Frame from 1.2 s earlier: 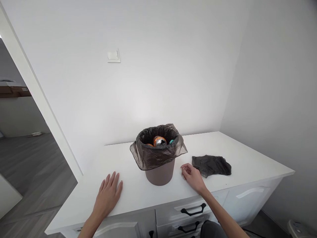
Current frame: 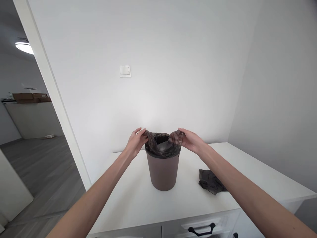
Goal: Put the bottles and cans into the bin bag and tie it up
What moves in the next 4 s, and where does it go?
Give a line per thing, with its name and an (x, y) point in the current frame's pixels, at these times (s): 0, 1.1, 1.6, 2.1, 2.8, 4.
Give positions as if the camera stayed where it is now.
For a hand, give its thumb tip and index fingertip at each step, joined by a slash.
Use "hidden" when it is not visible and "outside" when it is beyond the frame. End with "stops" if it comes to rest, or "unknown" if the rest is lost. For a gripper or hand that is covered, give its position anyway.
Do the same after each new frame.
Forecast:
black bin bag with bottles and cans: (163, 144) (169, 114) (185, 186) (175, 183) (177, 203) (166, 208)
clear plastic bottle with teal cap: hidden (180, 141) outside (197, 224) hidden hidden
left hand: (146, 130)/(142, 129) (113, 67)/(107, 66) (119, 114)/(112, 119) (122, 128)/(120, 132) (131, 138)/(131, 137) (170, 181)/(158, 141)
right hand: (177, 128)/(180, 131) (243, 66)/(248, 75) (265, 116)/(266, 121) (237, 131)/(248, 149) (218, 128)/(226, 147) (166, 157)/(167, 164)

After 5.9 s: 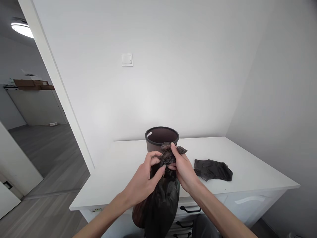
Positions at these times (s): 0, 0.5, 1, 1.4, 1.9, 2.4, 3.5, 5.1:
black bin bag with bottles and cans: (158, 198) (154, 198) (163, 190) (172, 192) (174, 188) (170, 189) (167, 202) (202, 141)
left hand: (165, 166)/(165, 157) (159, 157)/(158, 157) (169, 154)/(168, 151) (165, 147)/(172, 156) (172, 150)/(170, 161) (156, 156)/(154, 165) (151, 159)/(149, 167) (133, 169)/(133, 176)
right hand: (168, 144)/(166, 151) (164, 154)/(161, 169) (176, 160)/(172, 159) (177, 154)/(171, 152) (179, 158)/(178, 155) (189, 178)/(188, 183) (190, 177)/(197, 189) (214, 135)/(215, 141)

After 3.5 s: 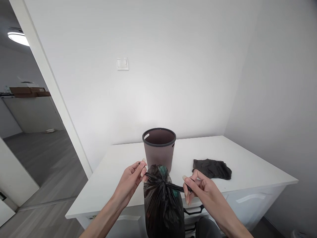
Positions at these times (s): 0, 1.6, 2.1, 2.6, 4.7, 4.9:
black bin bag with bottles and cans: (163, 203) (199, 141) hidden hidden (198, 154) (198, 154)
empty black bin bag: (212, 169) (212, 169) (212, 169) (212, 169) (173, 215) outside
left hand: (147, 161)/(146, 169) (131, 173)/(131, 180) (132, 172)/(131, 180) (133, 171)/(131, 180) (143, 194)/(143, 187) (158, 220)/(163, 201)
right hand: (186, 176)/(194, 189) (211, 134)/(213, 141) unknown

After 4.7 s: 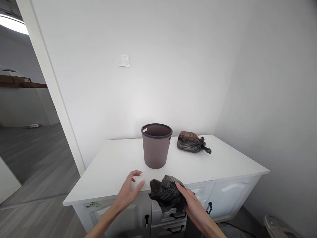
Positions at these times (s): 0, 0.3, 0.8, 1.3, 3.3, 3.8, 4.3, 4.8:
empty black bin bag: (168, 193) (169, 207) (158, 206) (162, 185) (167, 138) (162, 141) (157, 142) (153, 138)
left hand: (142, 178)/(141, 174) (157, 194)/(160, 182) (137, 178)/(139, 174) (141, 178)/(140, 162) (130, 137)/(127, 128) (128, 124)/(126, 118) (128, 116)/(125, 113) (129, 118)/(129, 114)
right hand: (179, 184)/(172, 181) (183, 177)/(175, 175) (181, 193)/(176, 181) (182, 173)/(178, 164) unknown

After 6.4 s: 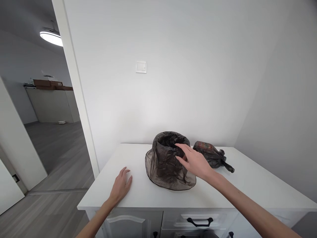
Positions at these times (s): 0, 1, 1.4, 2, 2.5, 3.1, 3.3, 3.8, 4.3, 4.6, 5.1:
mauve plastic waste bin: (170, 163) (237, 174) (240, 173) (244, 172) stops
black bin bag with bottles and cans: (209, 155) (209, 155) (209, 155) (209, 155) (201, 148) (197, 150) (190, 152) (182, 155) (178, 155) stops
empty black bin bag: (170, 161) (237, 173) (240, 173) (245, 172) stops
left hand: (131, 176)/(131, 171) (133, 177)/(133, 173) (134, 177)/(134, 173) (138, 176)/(137, 169) (143, 171)/(142, 165) (143, 171)/(142, 165) (143, 171)/(141, 165) stops
right hand: (179, 157)/(176, 147) (245, 165)/(247, 163) unknown

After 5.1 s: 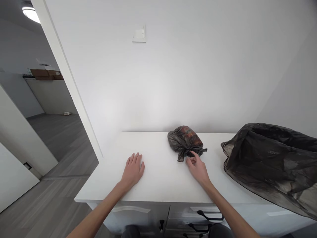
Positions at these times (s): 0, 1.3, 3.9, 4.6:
black bin bag with bottles and cans: (186, 141) (187, 154) (174, 163) (174, 163)
clear plastic bottle with teal cap: hidden hidden (118, 128) (122, 138)
left hand: (143, 163)/(142, 156) (178, 142)/(177, 143) (109, 115)/(109, 115) (128, 134)/(112, 123)
right hand: (189, 159)/(190, 152) (195, 177)/(202, 183) (198, 176)/(195, 163) (198, 175)/(196, 163)

